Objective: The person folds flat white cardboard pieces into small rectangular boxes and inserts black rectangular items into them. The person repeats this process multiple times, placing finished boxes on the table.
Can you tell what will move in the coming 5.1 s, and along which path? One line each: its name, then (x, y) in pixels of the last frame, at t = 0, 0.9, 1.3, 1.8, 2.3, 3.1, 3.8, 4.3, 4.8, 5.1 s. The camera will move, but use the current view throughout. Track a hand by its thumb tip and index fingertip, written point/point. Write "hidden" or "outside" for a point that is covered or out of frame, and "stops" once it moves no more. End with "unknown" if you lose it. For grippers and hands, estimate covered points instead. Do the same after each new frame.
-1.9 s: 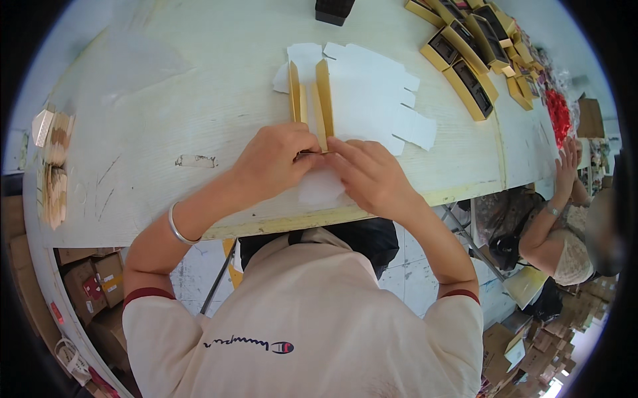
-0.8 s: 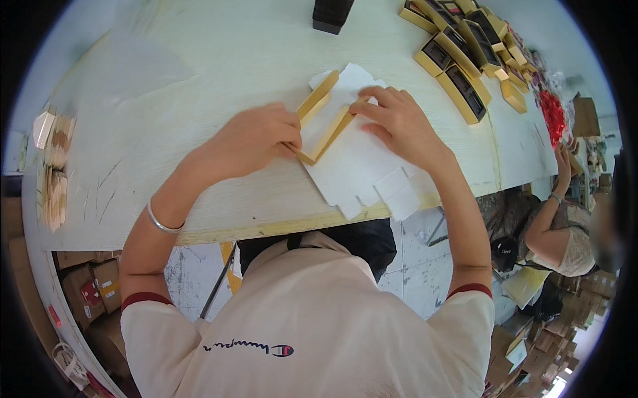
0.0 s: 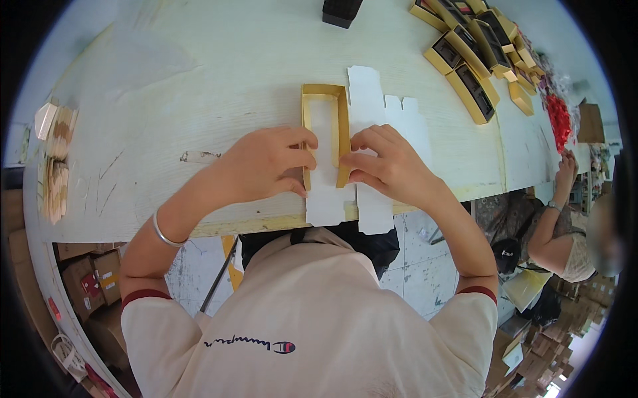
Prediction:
gold and white cardboard box: (325, 137) (311, 113) (307, 104) (311, 103) (325, 112) (306, 104) (326, 123) (318, 124) (324, 120) (314, 110)
black plastic insert tray: hidden hidden hidden hidden outside (356, 51) (328, 108) (320, 108) (325, 111) (314, 103)
left hand: (297, 183)/(301, 168) (310, 155)/(311, 149) (309, 148)/(312, 112) (309, 147)/(308, 132) (288, 152)/(285, 149) (284, 138)/(288, 83) (291, 143)/(309, 89) (295, 142)/(308, 82) (309, 141)/(337, 88) (314, 144)/(325, 80)
right hand: (354, 177)/(346, 163) (339, 168)/(327, 151) (334, 145)/(327, 119) (331, 152)/(327, 143) (363, 21)/(363, 2) (425, 40)/(418, 57) (372, 134)/(363, 103) (364, 135)/(349, 110) (362, 127)/(340, 112) (357, 132)/(333, 112)

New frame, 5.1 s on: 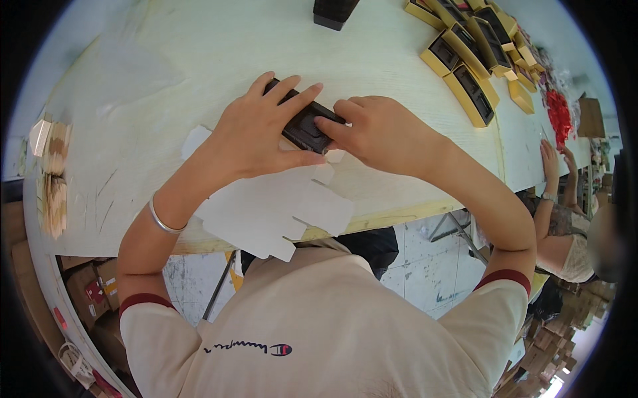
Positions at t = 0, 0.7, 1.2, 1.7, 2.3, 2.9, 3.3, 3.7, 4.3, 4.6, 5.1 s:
gold and white cardboard box: (304, 125) (293, 130) (292, 134) (462, 83) (456, 62) stops
gold and white cardboard box: (269, 194) (269, 194) (269, 194) (273, 184) (301, 156) (293, 137) (291, 127) (321, 179) (300, 158) (303, 135) (297, 131)
black plastic insert tray: (304, 117) (291, 122) (293, 128) (468, 73) (463, 55) stops
left hand: (307, 157)/(316, 90) (298, 148)/(308, 98) (286, 116)/(279, 75) (248, 249)/(254, 180) (293, 226)/(291, 200) (293, 188)/(292, 172) (282, 153)/(275, 152) (249, 156)/(261, 155) (305, 217)/(305, 186) (291, 178)/(296, 157) (287, 177)/(287, 157)
right hand: (351, 143)/(326, 123) (334, 142)/(315, 127) (309, 161)/(308, 118) (472, 104)/(480, 72) (365, 195)/(357, 168) (334, 180)/(325, 163) (320, 147)/(322, 147) (403, 122)/(377, 83) (358, 185)/(347, 168) (325, 173)/(324, 147) (333, 166)/(322, 156)

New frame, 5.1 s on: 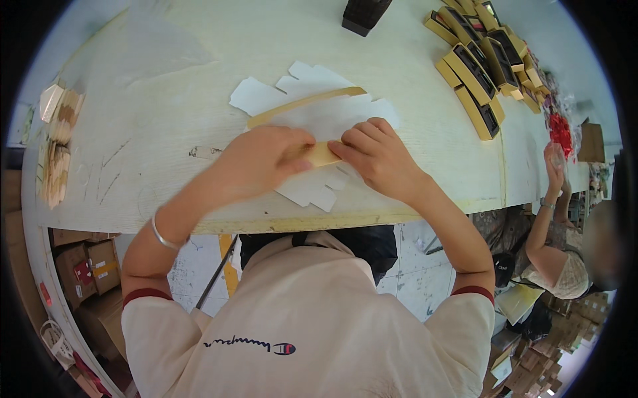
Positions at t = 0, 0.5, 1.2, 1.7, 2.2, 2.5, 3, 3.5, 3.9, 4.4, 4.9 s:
gold and white cardboard box: (317, 124) (307, 116) (329, 133) (329, 138) (326, 124) (316, 117) (317, 116) (316, 116) (321, 114) (327, 108) (331, 105)
left hand: (305, 166)/(306, 147) (300, 152)/(292, 144) (276, 142)/(305, 136) (303, 174)/(310, 164) (323, 171)/(316, 162) (322, 159)/(317, 152) (323, 141)/(313, 147) (305, 155)/(308, 145) (315, 153)/(306, 156) (321, 148)/(311, 136) (308, 151)/(313, 144)
right hand: (349, 160)/(339, 149) (337, 142)/(328, 126) (350, 167)/(337, 158) (348, 177)/(351, 168) (337, 170)/(343, 149) (348, 181)/(333, 139) (338, 173)/(338, 153) (344, 164)/(351, 151) (332, 163)/(340, 142) (334, 162)/(334, 145) (331, 159)/(332, 150)

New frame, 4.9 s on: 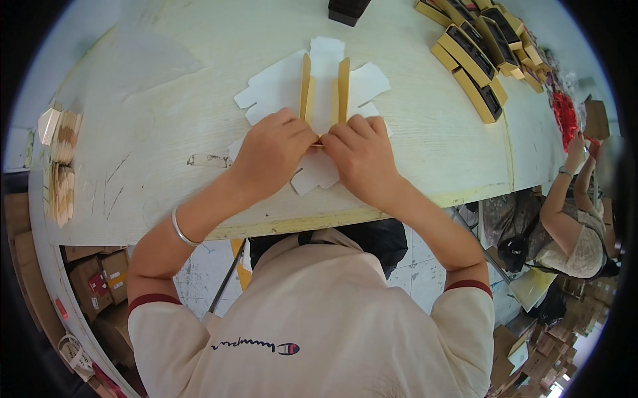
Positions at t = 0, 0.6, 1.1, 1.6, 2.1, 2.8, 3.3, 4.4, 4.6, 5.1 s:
gold and white cardboard box: (325, 99) (345, 125) (340, 128) (339, 127) (334, 116) (331, 115) (328, 111) (349, 116) (356, 116) (353, 132)
left hand: (306, 148)/(310, 140) (305, 149)/(306, 137) (312, 173)/(322, 156) (324, 167)/(321, 157) (333, 167)/(335, 148) (334, 141)/(327, 146) (337, 142)/(336, 124) (338, 159)/(330, 154) (343, 161)/(335, 155) (325, 168)/(318, 147)
right hand: (330, 154)/(330, 145) (371, 145)/(370, 126) (387, 151)/(370, 129) (352, 181)/(352, 154) (343, 159)/(349, 138) (348, 169)/(350, 150) (350, 146)/(351, 131) (352, 91)/(351, 83) (358, 90)/(360, 86) (351, 7)/outside

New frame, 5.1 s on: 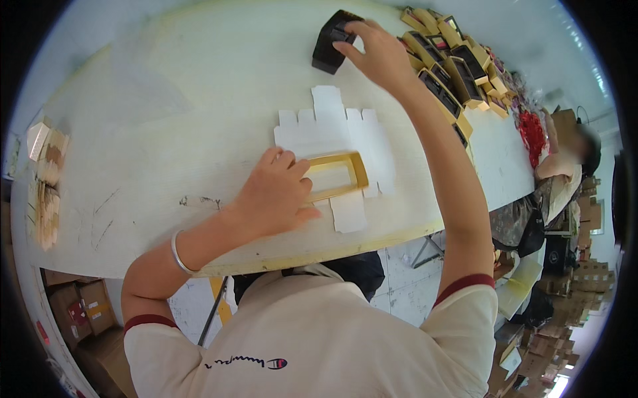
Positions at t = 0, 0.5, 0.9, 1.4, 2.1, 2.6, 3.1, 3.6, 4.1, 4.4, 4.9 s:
gold and white cardboard box: (331, 176) (314, 178) (313, 175) (303, 179) (317, 178) (319, 191) (329, 184) (320, 183) (327, 192) (392, 126) (454, 82)
gold and white cardboard box: (336, 141) (336, 141) (336, 141) (336, 141) (336, 141) (336, 141) (336, 141) (336, 141) (336, 141) (338, 169) (326, 164)
black plastic insert tray: (344, 26) (344, 25) (375, 157) (367, 181) (379, 179) (325, 181) (330, 174) (320, 176) (328, 185) (395, 119) (456, 77)
black plastic insert tray: hidden hidden (375, 159) (364, 176) (239, 70) (221, 46) stops
left hand: (306, 210)/(299, 191) (287, 200)/(296, 148) (293, 204)/(296, 153) (307, 209)/(312, 140) (286, 154)/(288, 85) (294, 195)/(320, 147) (313, 193)/(335, 149) (330, 209)/(337, 155) (320, 184)/(313, 139) (295, 184)/(290, 129) (310, 254)/(313, 213)
right hand: (331, 57)/(343, 44) (349, 26)/(360, 30) (434, 147)/(417, 154) (427, 183)/(422, 193) (434, 176)/(416, 182) (356, 201)/(354, 175) (364, 191)/(340, 173) (348, 202)/(338, 187) (327, 215)/(333, 179) (405, 161)/(416, 127) (342, 235)/(347, 191)

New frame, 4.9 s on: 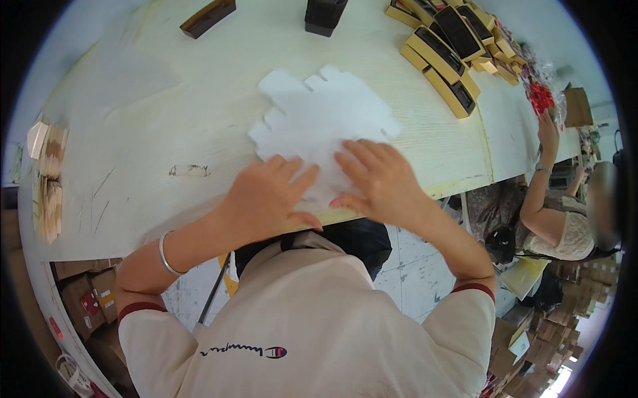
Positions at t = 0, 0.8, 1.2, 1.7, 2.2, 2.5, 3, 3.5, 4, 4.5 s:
gold and white cardboard box: (321, 124) (317, 130) (318, 131) (318, 121) (319, 115) (308, 154) (312, 126) (315, 120) (301, 123) (333, 153)
left hand: (306, 221)/(308, 176) (288, 167)/(294, 155) (301, 176)/(305, 160) (303, 142)/(298, 133) (307, 111)/(301, 106) (323, 135)/(317, 118) (307, 168)/(308, 147) (299, 153)/(299, 144) (283, 108)/(294, 82) (298, 202)/(328, 166)
right hand: (340, 199)/(343, 151) (348, 167)/(346, 151) (344, 173)/(337, 158) (334, 141)/(338, 141) (359, 197)/(350, 153) (378, 186)/(372, 175) (335, 152)/(335, 138) (341, 153)/(334, 146) (345, 146)/(337, 139) (362, 165)/(340, 153)

